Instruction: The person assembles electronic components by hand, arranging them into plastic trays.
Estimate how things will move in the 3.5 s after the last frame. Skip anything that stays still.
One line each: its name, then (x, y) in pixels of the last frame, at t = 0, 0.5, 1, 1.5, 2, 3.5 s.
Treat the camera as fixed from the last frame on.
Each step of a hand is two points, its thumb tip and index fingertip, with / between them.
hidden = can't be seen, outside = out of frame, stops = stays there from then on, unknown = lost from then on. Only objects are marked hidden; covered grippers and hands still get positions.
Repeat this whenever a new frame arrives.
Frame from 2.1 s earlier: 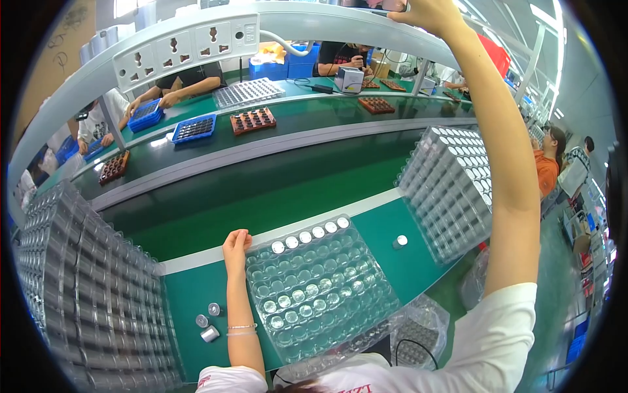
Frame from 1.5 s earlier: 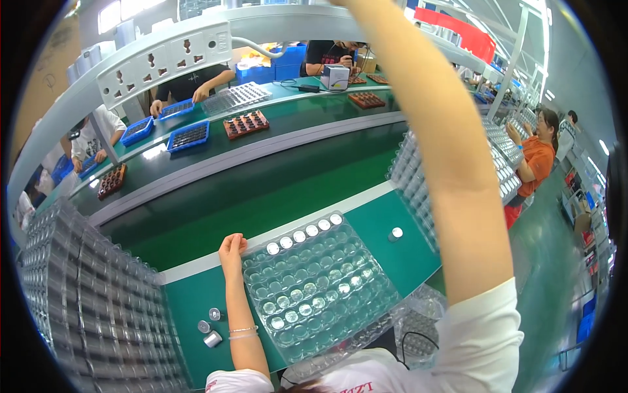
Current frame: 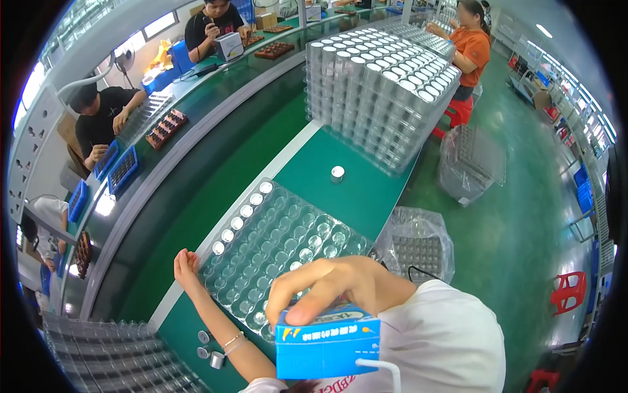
blue drink carton with straw: (328, 344) (343, 331) (372, 357) (376, 347) (381, 346) (342, 345)
right hand: (361, 351)/(288, 321) (353, 344)/(343, 312) (421, 345)/(328, 362) (426, 340)/(336, 354) (430, 336)/(339, 359) (393, 348)/(300, 333)

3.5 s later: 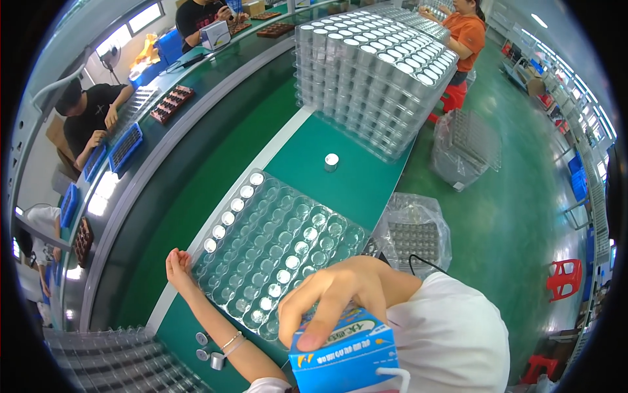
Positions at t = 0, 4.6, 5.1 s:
blue drink carton with straw: (345, 354) (291, 371) (289, 371)
right hand: (398, 350)/(300, 348) (368, 368)/(244, 364) (366, 369)/(243, 363)

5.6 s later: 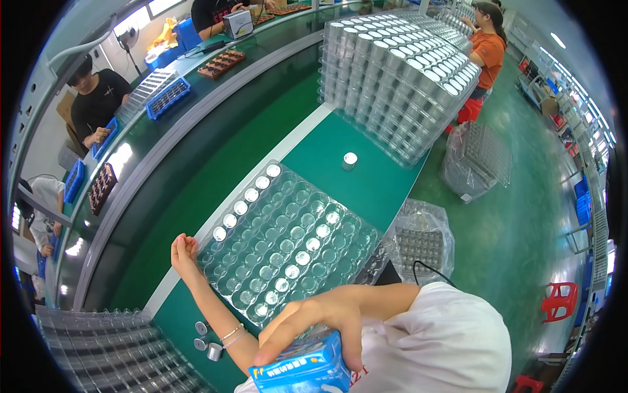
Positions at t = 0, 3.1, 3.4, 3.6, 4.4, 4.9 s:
blue drink carton with straw: (302, 367) (308, 353) (306, 366) (310, 366) (304, 370) (307, 373)
right hand: (379, 367)/(255, 358) (339, 372)/(251, 316) (364, 379)/(245, 340) (372, 375)/(250, 347) (372, 381)/(243, 346) (367, 380)/(241, 354)

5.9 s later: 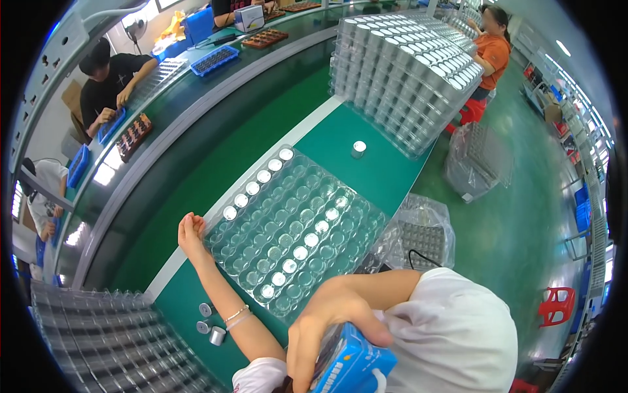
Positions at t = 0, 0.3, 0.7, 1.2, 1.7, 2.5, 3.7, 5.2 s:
blue drink carton with straw: (353, 364) (349, 360) (345, 361) (357, 361) (353, 351) (345, 355) (342, 352) (335, 353)
right hand: (404, 338)/(298, 392) (402, 342)/(284, 383) (402, 349)/(278, 381) (420, 344)/(292, 383) (420, 336)/(288, 369) (414, 338)/(280, 367) (416, 336)/(282, 361) (403, 350)/(270, 355)

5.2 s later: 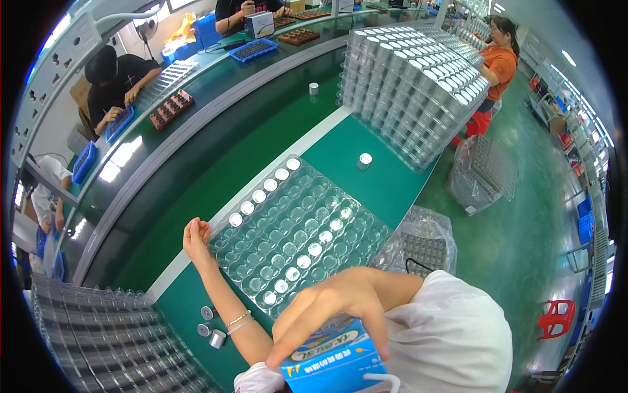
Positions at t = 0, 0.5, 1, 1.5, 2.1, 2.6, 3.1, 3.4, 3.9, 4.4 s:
blue drink carton with straw: (335, 360) (366, 354) (350, 342) (319, 308) hidden hidden hidden hidden hidden hidden
silver cylindrical pod: (314, 89) (314, 89) (314, 89) (314, 89) (314, 89) (314, 89) (314, 89) (257, 91) (320, 147) (250, 176)
silver cylindrical pod: (365, 160) (365, 160) (365, 160) (365, 160) (365, 160) (365, 160) (365, 160) (365, 160) (365, 160) (263, 187)
right hand: (400, 359)/(272, 359) (411, 362)/(290, 348) (386, 360)/(281, 308) (346, 324)/(274, 266) unknown

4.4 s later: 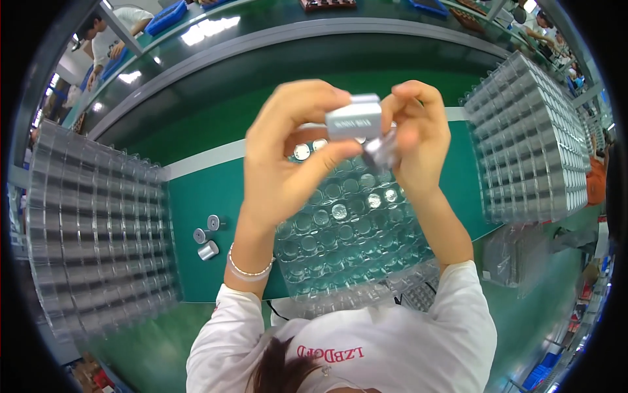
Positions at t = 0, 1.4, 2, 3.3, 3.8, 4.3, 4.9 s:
silver cylindrical pod: (353, 117) (345, 117) (341, 124) (333, 106) (297, 96) (260, 144) (264, 148)
silver cylindrical pod: (381, 151) (403, 126) (389, 128) (372, 103) (355, 94) (286, 138) (282, 144)
left hand: (359, 153)/(348, 102) (338, 162)/(325, 92) (328, 121)/(322, 122) (338, 128)/(306, 58) (308, 114)/(291, 74) (265, 157)/(264, 134) (264, 130)/(263, 123)
right hand: (398, 129)/(390, 105) (402, 156)/(418, 94) (403, 97)/(385, 107) (364, 122)/(374, 79) (353, 110)/(359, 76) (288, 149)/(277, 129) (396, 91)/(383, 95)

